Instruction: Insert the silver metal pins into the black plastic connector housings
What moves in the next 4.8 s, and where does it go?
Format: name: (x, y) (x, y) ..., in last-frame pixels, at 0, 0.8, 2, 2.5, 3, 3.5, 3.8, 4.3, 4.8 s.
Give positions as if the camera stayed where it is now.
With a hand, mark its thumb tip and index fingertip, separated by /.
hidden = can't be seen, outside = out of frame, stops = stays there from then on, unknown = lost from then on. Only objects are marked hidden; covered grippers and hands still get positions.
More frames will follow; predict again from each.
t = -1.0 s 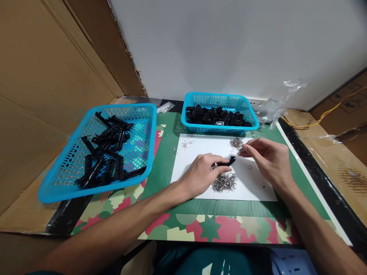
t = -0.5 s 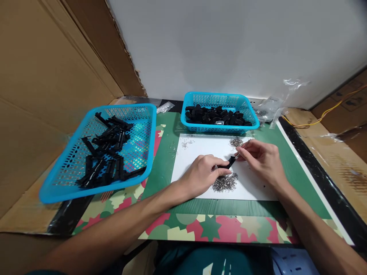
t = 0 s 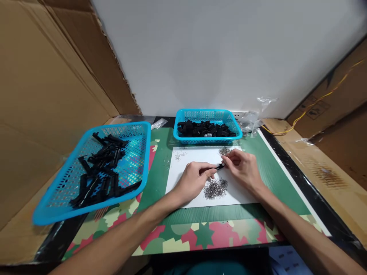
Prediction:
black plastic connector housing: (216, 167) (209, 152) (204, 150) (208, 151) (210, 153) (211, 155) (211, 155) (212, 156) (214, 156)
silver metal pin: hidden hidden (208, 177) (212, 163) (211, 163) (213, 163) (213, 162) (215, 166) (214, 165)
left hand: (216, 169)/(220, 171) (209, 159)/(213, 159) (206, 159)/(210, 159) (215, 164)/(211, 164) (213, 161)/(211, 166) (212, 161)/(212, 169) (212, 162)/(212, 169) (209, 161)/(214, 169) (215, 166)/(207, 154)
right hand: (222, 157)/(227, 164) (221, 176)/(223, 176) (208, 176)/(207, 181) (212, 162)/(215, 167) (212, 165)/(210, 166) (214, 162)/(213, 164) (214, 162)/(214, 163) (216, 165)/(218, 169) (219, 167)/(216, 170)

